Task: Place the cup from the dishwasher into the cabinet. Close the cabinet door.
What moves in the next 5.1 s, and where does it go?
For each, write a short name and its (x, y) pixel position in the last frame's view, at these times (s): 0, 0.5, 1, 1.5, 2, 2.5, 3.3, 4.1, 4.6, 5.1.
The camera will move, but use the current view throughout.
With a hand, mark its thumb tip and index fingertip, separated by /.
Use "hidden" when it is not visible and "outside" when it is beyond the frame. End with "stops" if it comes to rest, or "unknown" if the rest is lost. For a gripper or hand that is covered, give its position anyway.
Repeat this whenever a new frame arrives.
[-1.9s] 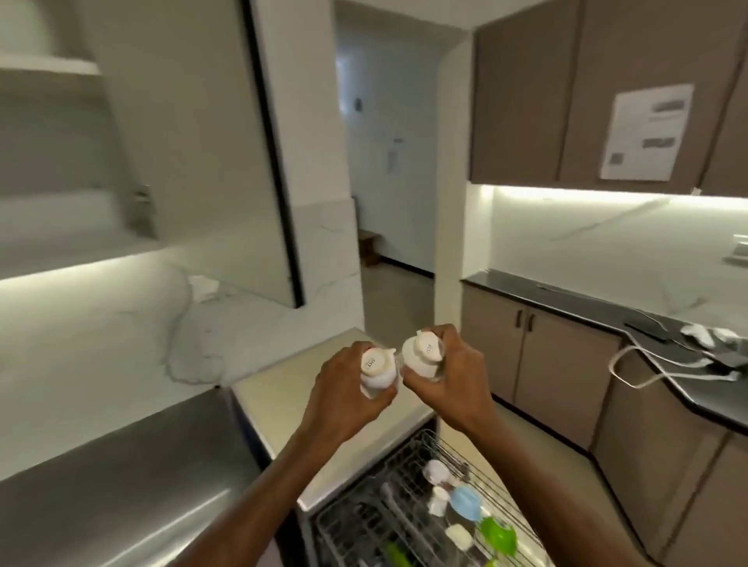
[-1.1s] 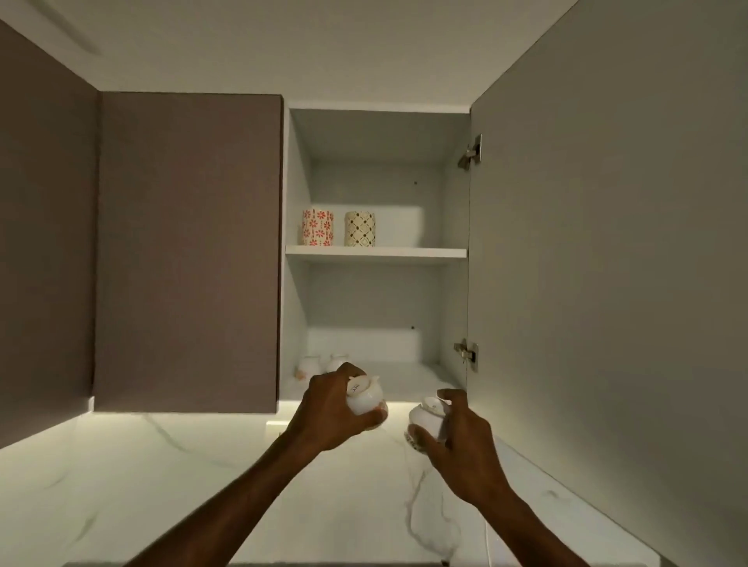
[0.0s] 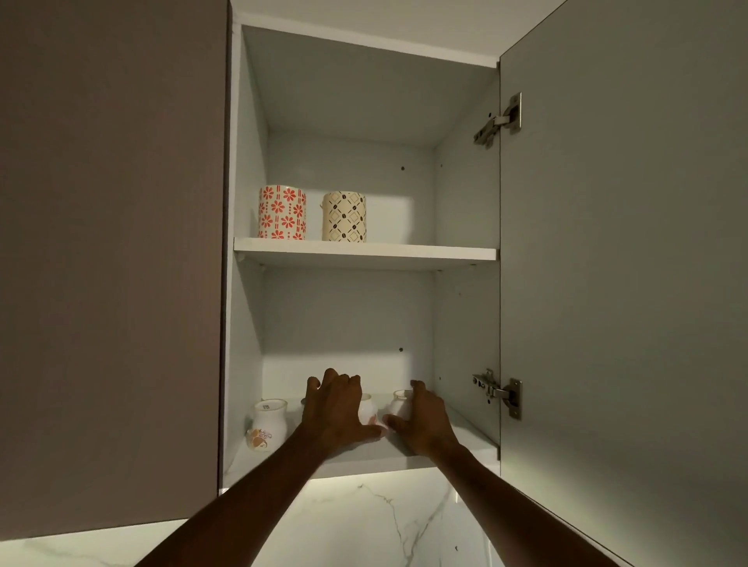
white ceramic cup: (366, 412) (396, 446) (396, 446) (396, 446) hidden hidden hidden hidden hidden hidden
white ceramic cup: (401, 408) (478, 463) hidden hidden hidden hidden hidden hidden hidden hidden
brown cabinet door with a paper drawing: (631, 281) (631, 281) (631, 281) (519, 260) (394, 264) (392, 279) (420, 259) (394, 262) stops
plain brown cabinet door: (111, 263) (111, 263) (111, 263) (111, 263) (111, 263) (111, 263) (111, 263) (111, 263) outside hidden
left hand: (384, 422)/(356, 376) (469, 359)/(432, 264) outside outside (525, 317)/(509, 170) (248, 301)/(237, 234) (201, 346)/(186, 292) outside outside unknown
right hand: (380, 416)/(413, 384) (486, 369)/(499, 317) unknown

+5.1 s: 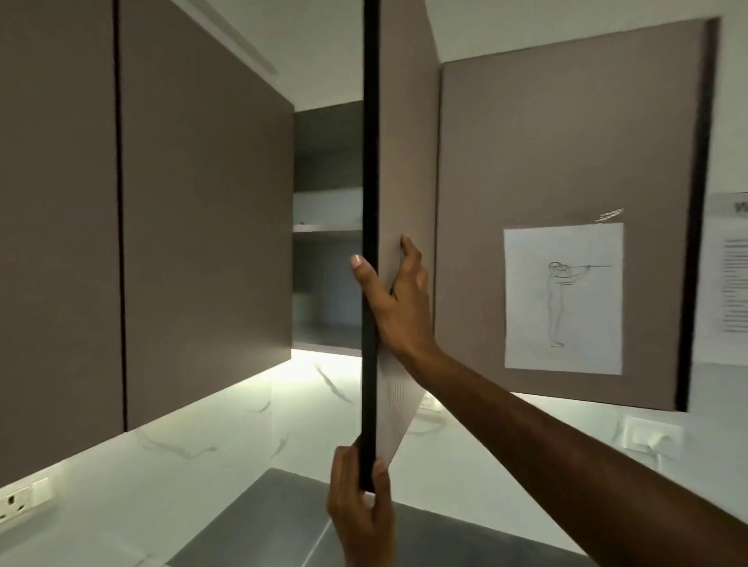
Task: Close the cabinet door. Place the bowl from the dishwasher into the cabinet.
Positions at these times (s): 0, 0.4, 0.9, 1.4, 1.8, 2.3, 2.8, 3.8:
plain brown cabinet door: (395, 234) (525, 202) (548, 222) (535, 216) (535, 229) (534, 212) stops
left hand: (381, 457)/(380, 446) (609, 374)/(538, 295) (632, 352)/(625, 295) (612, 344)/(578, 288) (591, 349)/(565, 300) (668, 510)/(631, 442) outside unknown
right hand: (354, 262)/(395, 235) (574, 260)/(576, 258) (661, 331)/(672, 304) (599, 305)/(617, 260) (596, 328)/(607, 279) (696, 528)/(680, 459) unknown

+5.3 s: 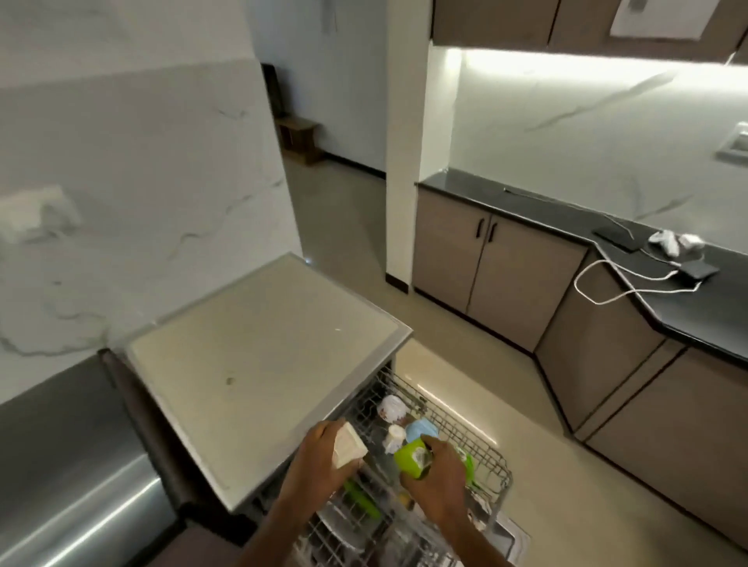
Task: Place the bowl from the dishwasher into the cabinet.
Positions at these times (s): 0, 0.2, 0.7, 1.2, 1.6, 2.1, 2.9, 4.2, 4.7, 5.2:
small cream square bowl: (347, 445) (277, 459) hidden hidden hidden hidden hidden hidden hidden hidden
small green square bowl: (413, 458) (358, 462) hidden hidden hidden hidden hidden hidden hidden hidden
left hand: (358, 462)/(339, 418) (290, 476)/(269, 422) unknown
right hand: (395, 477)/(409, 450) (339, 478)/(362, 438) outside unknown

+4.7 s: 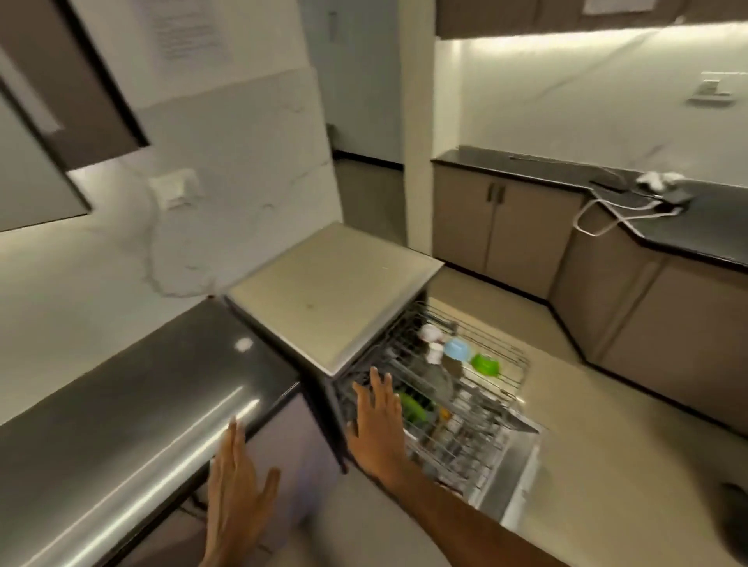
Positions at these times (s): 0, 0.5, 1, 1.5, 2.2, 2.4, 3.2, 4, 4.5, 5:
small white mug with a dark motif: (435, 353) (435, 353) (435, 353) (437, 351) (440, 306) (415, 276) outside outside outside outside
round green bowl: (485, 365) (485, 365) (485, 365) (482, 362) (486, 314) (478, 272) outside hidden hidden hidden
left hand: (275, 473)/(241, 427) (425, 403)/(414, 374) (446, 351)/(433, 337) (444, 360)/(431, 346) (451, 315)/(435, 302) (431, 285)/(412, 267) outside outside outside outside
right hand: (350, 418)/(356, 380) (489, 400)/(497, 392) (479, 351)/(490, 358) (465, 357)/(486, 371) (473, 325)/(497, 308) (460, 288)/(486, 264) outside unknown

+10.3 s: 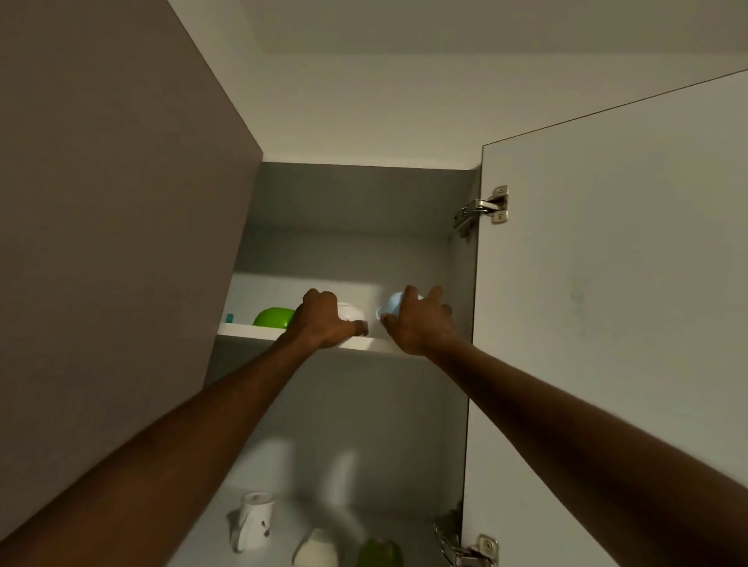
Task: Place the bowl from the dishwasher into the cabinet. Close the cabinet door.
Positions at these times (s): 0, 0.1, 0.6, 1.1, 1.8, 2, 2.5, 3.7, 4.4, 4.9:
plain brown cabinet door: (614, 327) (614, 327) (614, 327) (614, 327) (614, 327) (602, 350) (615, 377) (348, 369) (356, 356) (416, 382)
white floral bowl: (349, 318) (355, 321) (363, 328) (363, 328) (363, 328) (363, 328) (363, 328) hidden hidden hidden
light blue bowl: (395, 307) (394, 327) (411, 331) (434, 336) (434, 336) (434, 336) (434, 336) hidden hidden hidden
left hand: (373, 328)/(335, 313) (371, 330)/(338, 312) (362, 307)/(331, 275) (542, 341)/(473, 248) outside outside unknown
right hand: (381, 320)/(407, 298) (386, 330)/(406, 320) (384, 319)/(409, 283) (638, 341)/(635, 218) unknown

